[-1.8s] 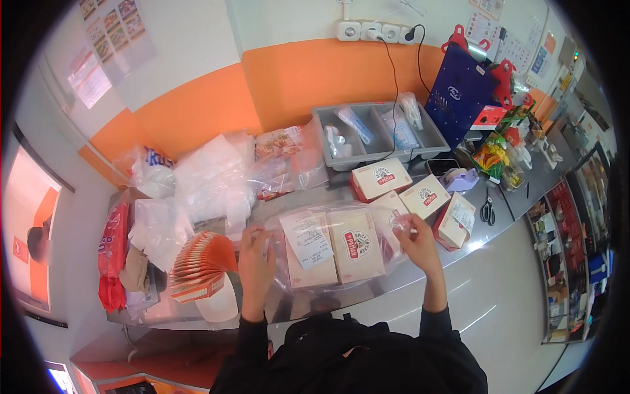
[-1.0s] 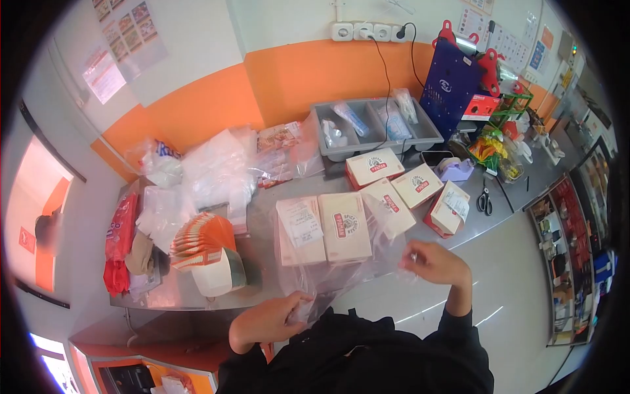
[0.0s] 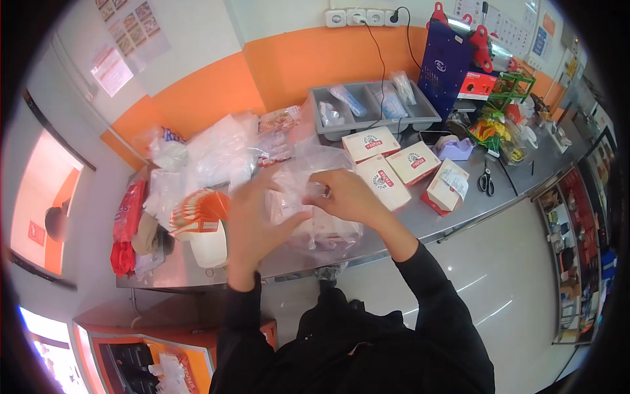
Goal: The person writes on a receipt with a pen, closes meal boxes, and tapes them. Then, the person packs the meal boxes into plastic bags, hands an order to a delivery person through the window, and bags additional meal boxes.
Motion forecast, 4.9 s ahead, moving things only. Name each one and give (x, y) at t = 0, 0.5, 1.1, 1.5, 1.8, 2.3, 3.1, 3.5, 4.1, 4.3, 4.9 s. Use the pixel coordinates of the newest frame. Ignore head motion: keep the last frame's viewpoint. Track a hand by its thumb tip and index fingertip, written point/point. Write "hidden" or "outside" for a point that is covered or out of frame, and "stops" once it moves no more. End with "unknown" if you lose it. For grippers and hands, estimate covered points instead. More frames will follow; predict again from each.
clear plastic bag of meal boxes: (315, 205) (314, 201) (314, 192) (311, 186) (311, 184) (306, 187) (307, 184) (303, 188) (312, 170) (308, 172) (301, 183)
left hand: (299, 214)/(274, 176) (316, 199)/(317, 191) (318, 180)/(322, 167) (319, 180)/(326, 176) (335, 187)/(339, 191) (314, 192)/(318, 186) (311, 166)/(314, 159) (307, 168)/(318, 178) (310, 156)/(316, 169) (310, 158)/(316, 171) (313, 161)/(320, 169)
right hand: (308, 202)/(316, 185) (349, 208)/(366, 173) (356, 178)/(350, 177) (315, 180)/(319, 171) (325, 192)/(331, 177) (329, 218)/(344, 180) (313, 220)/(320, 184) (413, 109)/(415, 109) (414, 112)/(419, 113) (416, 111)/(420, 113) (359, 133)/(359, 132)

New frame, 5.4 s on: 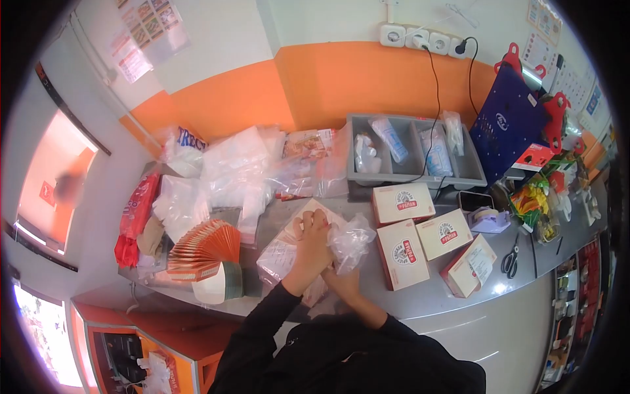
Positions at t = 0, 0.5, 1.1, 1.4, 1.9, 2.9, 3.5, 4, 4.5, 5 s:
clear plastic bag of meal boxes: (313, 251) (310, 250) (310, 247) (311, 246) (310, 247) (304, 251) (294, 256) (283, 268) (292, 347) outside
left hand: (328, 248)/(334, 229) (322, 249)/(316, 239) (323, 238)/(325, 233) (323, 242)/(323, 235) (322, 245)/(323, 235) (318, 248)/(316, 236) (272, 297)/(260, 264) (274, 306)/(296, 302) (284, 340)/(311, 325) outside
right hand: (321, 260)/(329, 247) (326, 258)/(329, 252) (332, 244)/(332, 239) (333, 239)/(332, 235) (333, 236)/(330, 234) (339, 237)/(340, 238) (317, 263)/(316, 234) (313, 213)/(308, 226) (263, 309)/(259, 319) (115, 393)/outside

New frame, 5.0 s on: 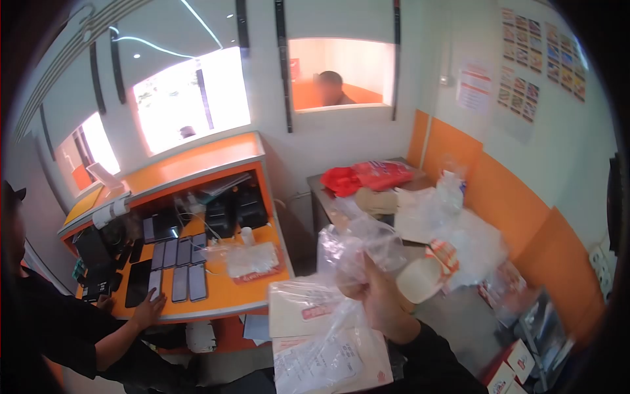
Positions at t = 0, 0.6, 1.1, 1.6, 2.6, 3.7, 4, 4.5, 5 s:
clear plastic bag of meal boxes: (333, 320) (207, 258) (191, 229) (188, 138) (202, 133) hidden hidden hidden hidden
left hand: (227, 336)/(231, 318) (158, 307)/(162, 294) (158, 270)/(159, 268) (177, 167)/(188, 165) (209, 158)/(206, 156) (321, 263)/(338, 274) (449, 352)/(453, 344) (460, 281)/(467, 262) (478, 269)/(477, 266)
right hand: (359, 249)/(353, 270) (166, 184)/(169, 194) (166, 177)/(164, 158) (185, 100)/(185, 94) (221, 149)/(228, 138) (376, 318)/(378, 323) (490, 393)/(500, 393) outside/(502, 390) (485, 289)/(493, 282)

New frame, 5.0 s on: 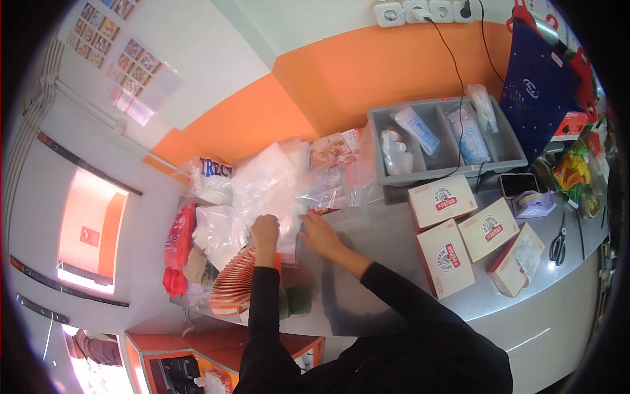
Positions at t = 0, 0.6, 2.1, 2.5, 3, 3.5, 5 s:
clear plastic bag: hidden (274, 188) (264, 212) (278, 231) (346, 254) (365, 287) (394, 326)
left hand: (278, 223)/(276, 221) (290, 207)/(285, 204) (304, 240)/(278, 237) (300, 227)/(277, 223) (310, 235)/(289, 224) (372, 333)/(324, 305) (368, 322)/(367, 320)
right hand: (299, 235)/(298, 219) (300, 229)/(296, 226) (312, 234)/(309, 227) (342, 253)/(334, 262) (465, 270)/(453, 268) (458, 285)/(454, 266) (396, 337)/(397, 317)

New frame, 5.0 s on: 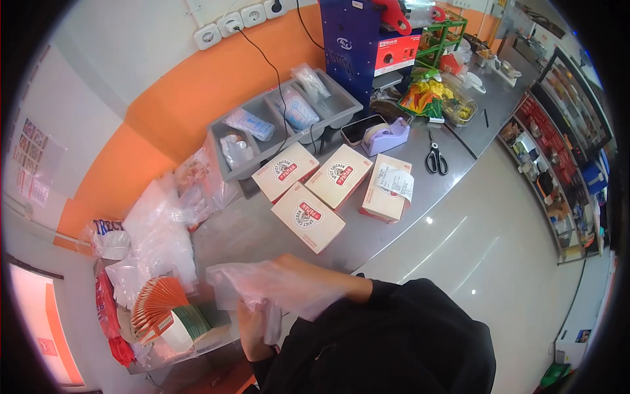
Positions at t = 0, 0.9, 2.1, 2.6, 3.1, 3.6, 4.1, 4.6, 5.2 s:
clear plastic bag: (271, 288) (231, 279) (249, 265) (209, 259) (244, 264) (239, 265) (250, 269) (247, 259) (211, 254)
small crumpled clear plastic glove: hidden hidden hidden hidden hidden hidden hidden (230, 152) (216, 236)
left hand: (254, 296)/(251, 294) (178, 327)/(183, 325) (225, 304)/(217, 297) (222, 301)/(218, 290) (238, 289)/(224, 278) (249, 300)/(228, 280) (238, 289)/(219, 273) (238, 283)/(216, 264) (220, 245)/(213, 232)
right hand: (267, 292)/(259, 275) (300, 223)/(291, 232) (288, 225)/(284, 201) (223, 275)/(213, 262) (267, 282)/(273, 276) (267, 263)/(244, 244) (280, 260)/(267, 249) (230, 157)/(232, 148) (200, 166)/(199, 161)

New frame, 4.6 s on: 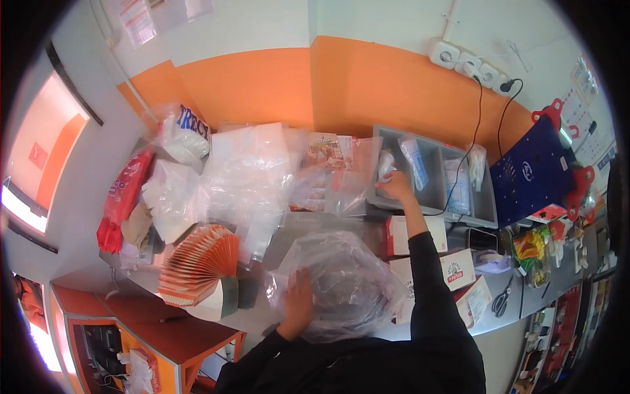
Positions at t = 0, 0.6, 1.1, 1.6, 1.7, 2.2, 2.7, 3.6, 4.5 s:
clear plastic bag: (335, 286) (334, 281) (334, 281) (333, 280) (333, 280) (338, 280) (331, 285) (322, 300) (316, 305)
small crumpled clear plastic glove: (385, 173) (353, 270) hidden hidden hidden hidden hidden hidden hidden
thin clear plastic glove: hidden (388, 172) (406, 160) (389, 177) (393, 177) (388, 185) (402, 183) (308, 296) (311, 324)
left hand: (308, 299)/(303, 270) (351, 281)/(353, 263) (337, 309)/(337, 292) (335, 294)/(338, 286) (332, 290)/(335, 280) (360, 253)/(359, 245) (289, 297)/(288, 282) (276, 311)/(263, 284) (287, 318)/(291, 303)
right hand: (382, 178)/(389, 171) (390, 192)/(386, 181) (419, 160)/(422, 159) (388, 175)/(390, 170) (397, 167)/(400, 163) (382, 179)/(386, 177) (417, 208)/(418, 210) (315, 310)/(313, 296) (317, 341)/(322, 328)

